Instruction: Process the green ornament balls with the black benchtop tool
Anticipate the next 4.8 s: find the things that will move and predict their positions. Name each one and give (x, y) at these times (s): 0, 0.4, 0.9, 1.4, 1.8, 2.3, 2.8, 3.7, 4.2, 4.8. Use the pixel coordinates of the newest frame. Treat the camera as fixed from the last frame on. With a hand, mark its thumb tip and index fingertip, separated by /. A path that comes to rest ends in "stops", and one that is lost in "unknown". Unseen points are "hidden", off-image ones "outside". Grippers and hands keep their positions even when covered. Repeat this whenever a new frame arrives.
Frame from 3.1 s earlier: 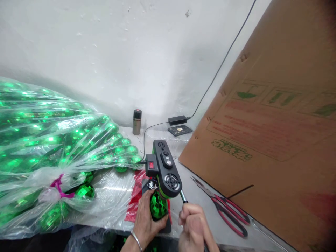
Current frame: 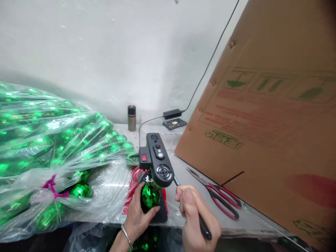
drill press lever with black grip: (191, 205) (191, 204) (191, 203) (186, 208) (185, 207) (183, 205) (183, 208) hidden hidden (183, 205)
right hand: (185, 191)/(177, 209) (185, 189)/(177, 209) (186, 189)/(177, 209) (184, 202)/(175, 220) (182, 203)/(174, 219) stops

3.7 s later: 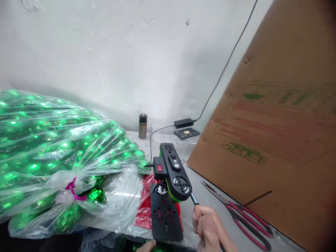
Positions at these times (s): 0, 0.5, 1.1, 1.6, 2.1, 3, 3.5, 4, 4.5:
green faceted ornament ball: hidden hidden (131, 194) (157, 208) (167, 216) (167, 212) stops
drill press lever with black grip: hidden hidden (203, 222) (210, 224) (209, 223) (210, 224) (209, 223) (207, 225) (206, 226)

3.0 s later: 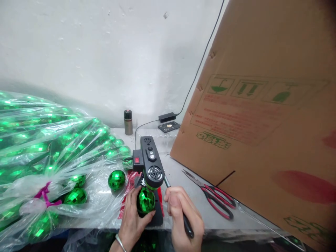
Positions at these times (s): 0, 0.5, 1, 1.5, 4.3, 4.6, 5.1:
green faceted ornament ball: (146, 200) (149, 200) (149, 199) (149, 199) (143, 235) (140, 248) hidden
left hand: (148, 207)/(140, 187) (156, 206)/(146, 187) (156, 205)/(148, 187) (156, 205)/(148, 187) (152, 234)/(142, 214) (117, 185)/(110, 177) (122, 179)/(120, 176)
right hand: (172, 194)/(164, 210) (172, 196)/(164, 210) (174, 197)/(164, 218) (175, 200)/(163, 216) (174, 191)/(166, 211) (172, 196)/(164, 210) (174, 186)/(166, 208)

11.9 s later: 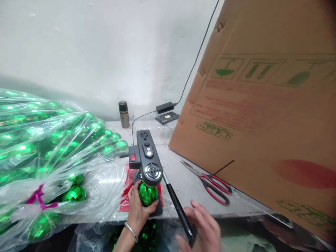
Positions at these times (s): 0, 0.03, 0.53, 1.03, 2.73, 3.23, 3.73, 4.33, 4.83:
green faceted ornament ball: hidden hidden hidden hidden (111, 151) (111, 150) (127, 188) (140, 198) (146, 193)
drill press lever with black grip: (178, 206) (178, 206) (177, 207) (179, 206) (179, 188) hidden hidden (177, 203) (177, 202)
right hand: (181, 229)/(187, 209) (179, 230)/(185, 207) (176, 209)/(166, 223) (178, 209)/(167, 224) unknown

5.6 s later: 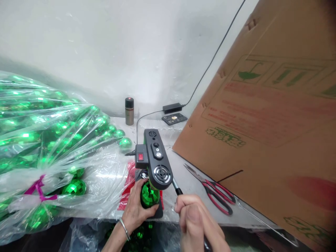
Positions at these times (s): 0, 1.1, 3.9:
green faceted ornament ball: (125, 144) (125, 144) (122, 176)
left hand: (152, 204)/(147, 181) (153, 203)/(147, 181) (120, 171)/(123, 170)
right hand: (187, 202)/(180, 231) (185, 217)/(172, 232) unknown

